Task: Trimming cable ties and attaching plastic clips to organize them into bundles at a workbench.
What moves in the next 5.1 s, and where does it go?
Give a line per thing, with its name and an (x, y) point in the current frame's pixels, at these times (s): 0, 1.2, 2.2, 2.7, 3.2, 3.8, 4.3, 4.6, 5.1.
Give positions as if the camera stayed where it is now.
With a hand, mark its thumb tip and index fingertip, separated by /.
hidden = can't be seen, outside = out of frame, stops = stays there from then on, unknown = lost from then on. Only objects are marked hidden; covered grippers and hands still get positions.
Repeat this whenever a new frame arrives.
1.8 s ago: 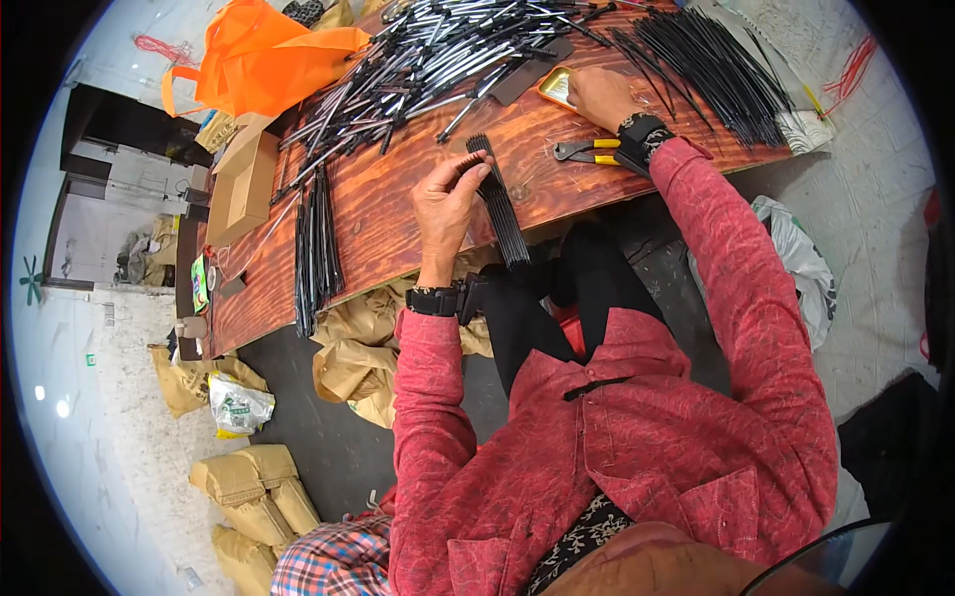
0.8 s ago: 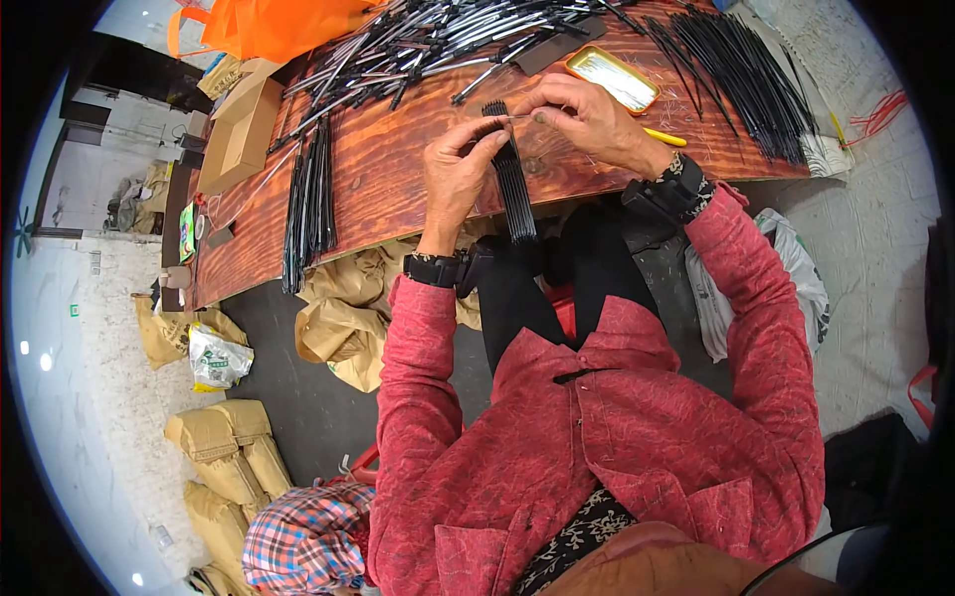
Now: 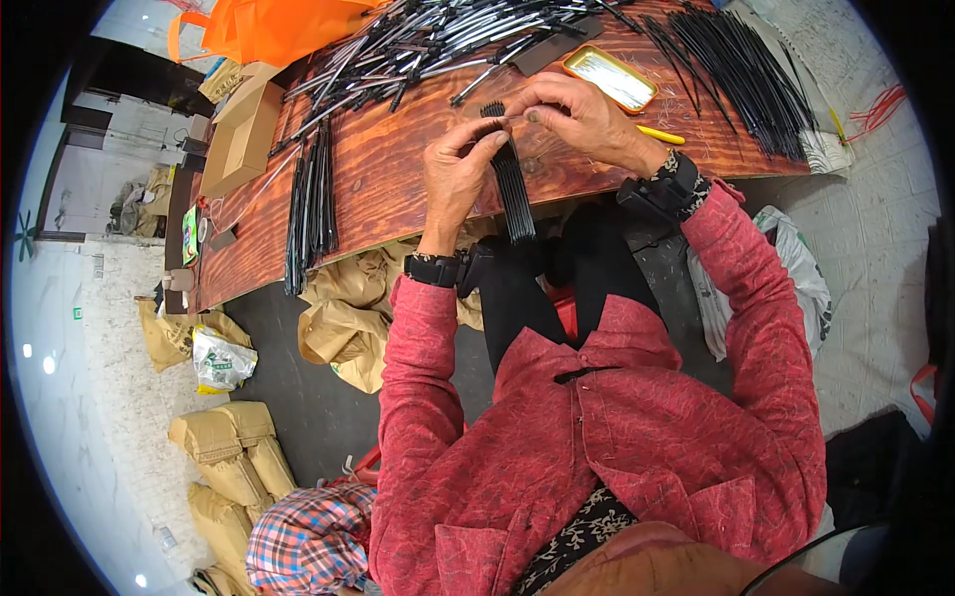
right hand: (535, 116)/(518, 111) (535, 118)/(519, 112) (539, 110)/(529, 107) (534, 111)/(526, 106) (531, 120)/(520, 111) (525, 120)/(517, 113) (521, 119)/(515, 115) (516, 118)/(511, 112) (508, 110)/(500, 103)

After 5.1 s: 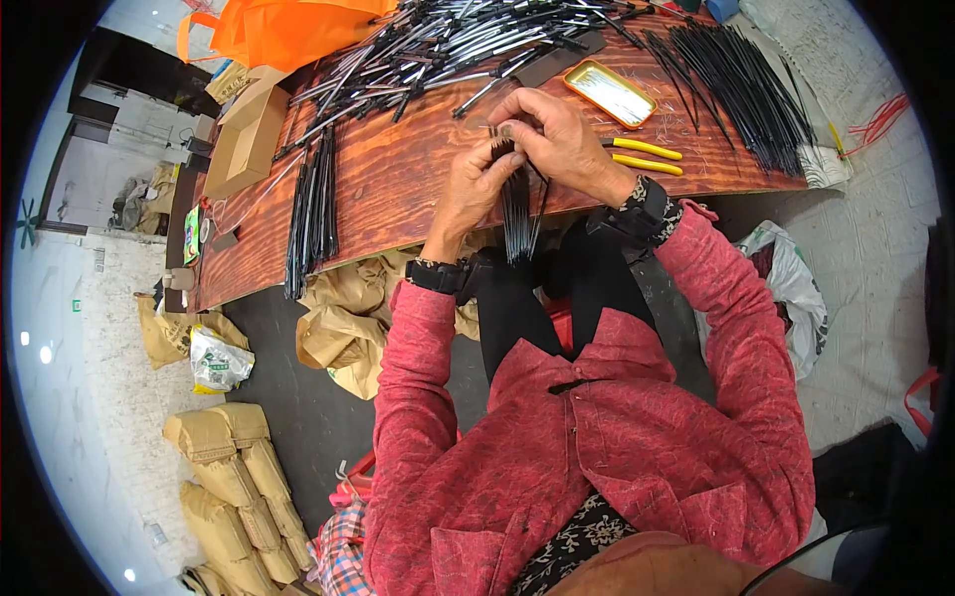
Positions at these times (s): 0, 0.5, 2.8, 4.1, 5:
bundle of black ribs: (515, 197) (504, 196) (503, 203) (497, 201) (510, 225)
left hand: (517, 159)/(522, 152) (517, 163)/(527, 158) (502, 167)/(513, 171) (500, 188)/(513, 187) (525, 222)/(534, 216)
right hand: (508, 125)/(500, 117) (527, 119)/(516, 113) (522, 279)/(520, 270) (566, 257)/(566, 248) (551, 167)/(553, 162)

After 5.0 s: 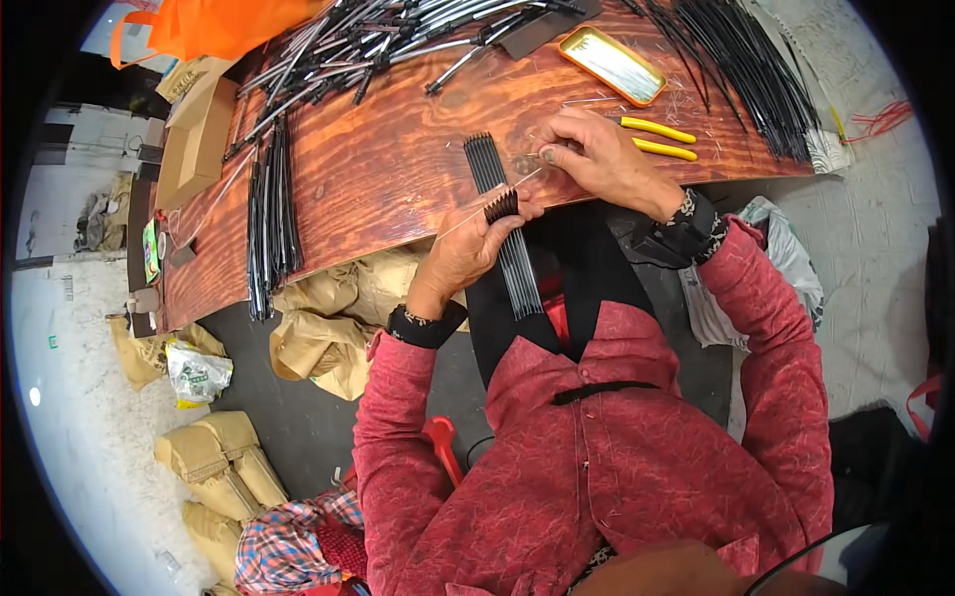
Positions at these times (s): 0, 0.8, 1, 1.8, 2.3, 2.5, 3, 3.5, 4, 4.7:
thin metal wire: (491, 203) (510, 223) (512, 235) (512, 236) (486, 219) (491, 219) (475, 215) stops
left hand: (521, 217)/(531, 208) (520, 222)/(529, 213) (527, 232)/(537, 219) (529, 235)/(539, 222) (527, 229)/(537, 221) (526, 226)/(536, 218) (520, 221)/(532, 223) stops
right hand: (551, 150)/(551, 144) (517, 132)/(516, 125) (515, 132)/(516, 125) (513, 135)/(515, 128) (510, 136)/(508, 130) (511, 135)/(507, 129) (506, 135)/(502, 128) (511, 135)/(502, 128) (508, 137)/(501, 129) (502, 135)/(491, 129)

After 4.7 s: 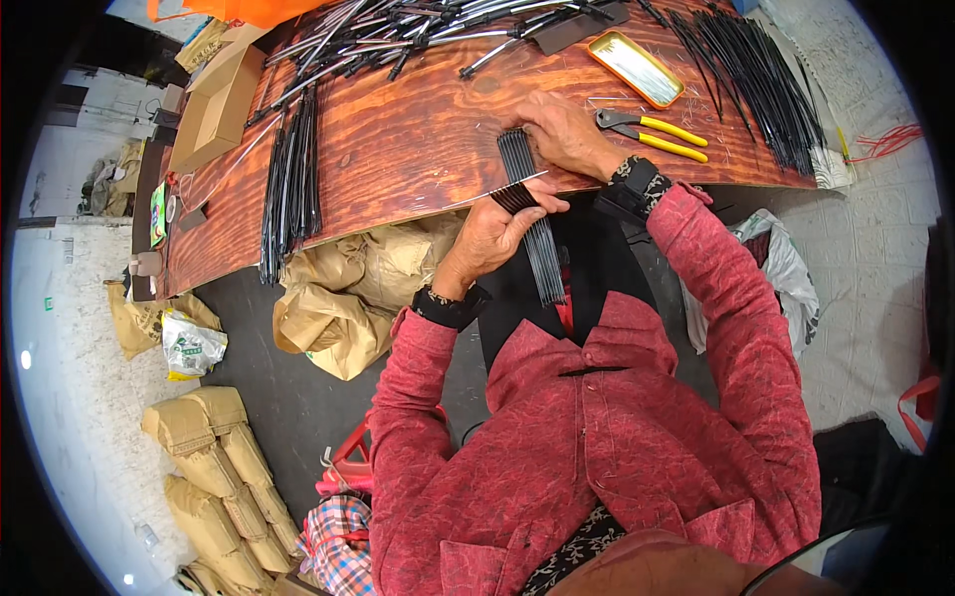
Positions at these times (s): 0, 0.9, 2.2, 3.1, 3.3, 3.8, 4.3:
thin metal wire: (498, 191) (498, 186) (492, 177) (483, 179) stops

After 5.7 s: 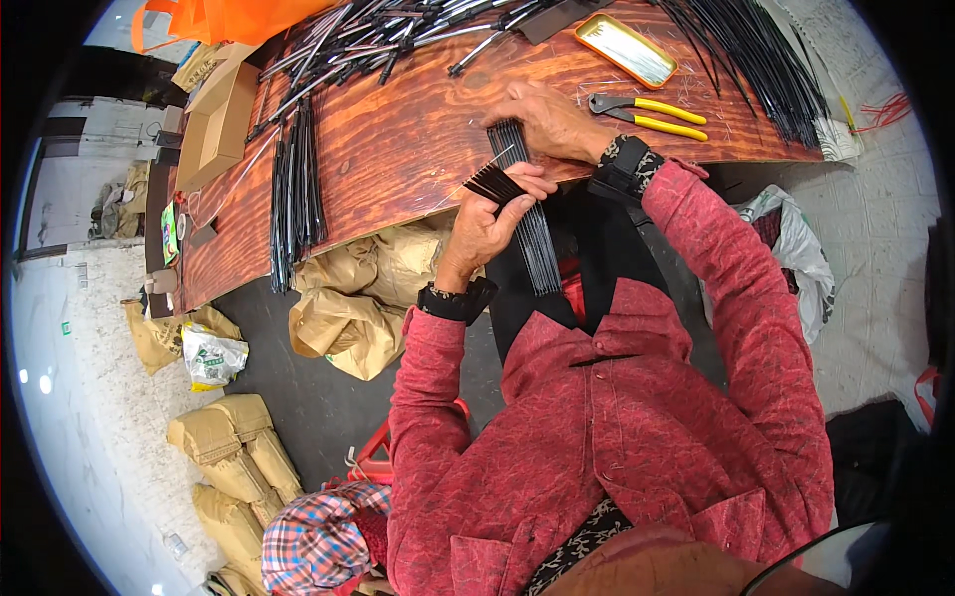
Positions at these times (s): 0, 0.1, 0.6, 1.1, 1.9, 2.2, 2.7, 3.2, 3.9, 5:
bundle of black ribs: (519, 201) (519, 201) (520, 199) (519, 202) (524, 213) (541, 193) (584, 128) (620, 146) (636, 149) (645, 157)
thin metal wire: (476, 176) (476, 176) (474, 175) (468, 176) hidden hidden hidden (627, 243) (652, 241) (656, 250)
metal shaft with black plastic fittings: (504, 25) (504, 25) (504, 25) (504, 25) (504, 25) (504, 25) (504, 25) (507, 29) (525, 24) (397, 63)
right hand: (518, 131)/(493, 124) (519, 128)/(495, 120) (515, 126)/(496, 117) (539, 105)/(530, 98) (511, 195)/(499, 179) (516, 150)/(510, 140) (578, 105)/(555, 118) (602, 106)/(588, 133) (624, 111)/(607, 140) (636, 125)/(614, 152)

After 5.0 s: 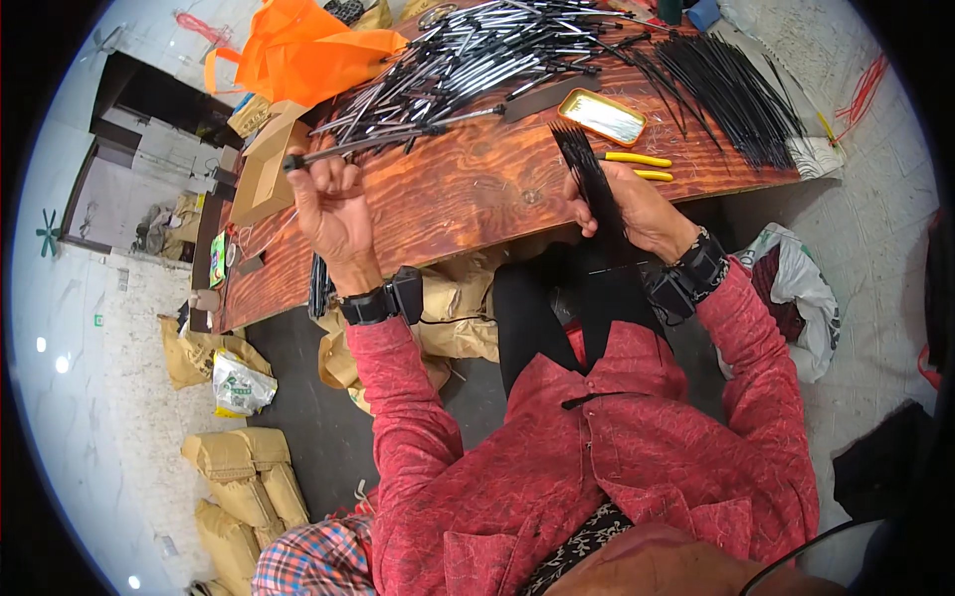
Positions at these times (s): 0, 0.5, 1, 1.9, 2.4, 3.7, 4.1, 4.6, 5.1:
bundle of black ribs: (594, 194) (536, 298) (514, 313) (521, 303) (520, 317) (528, 286) (528, 290) (517, 297) (504, 307)
thin metal wire: (612, 270) (538, 267) (471, 266) (478, 261) hidden (485, 247) (485, 249) (472, 255) (464, 261)
metal shaft with black plastic fittings: (403, 136) (471, 350) (468, 345) (479, 324) hidden (498, 310) (499, 313) (495, 312) (490, 321)
left hand: (293, 184)/(300, 151) (449, 275)/(461, 252) (453, 284)/(438, 257) (437, 283)/(444, 251) (424, 290)/(432, 257) (477, 261)/(461, 237) (477, 262)/(463, 237) (469, 265)/(456, 240) (458, 272)/(451, 247)
right hand: (582, 169)/(569, 193) (515, 276)/(511, 308) (494, 295)/(489, 313) (504, 280)/(500, 298) (493, 289)/(487, 299) (511, 265)/(502, 281) (510, 269)/(503, 284) (498, 274)/(491, 289) (487, 282)/(478, 294)

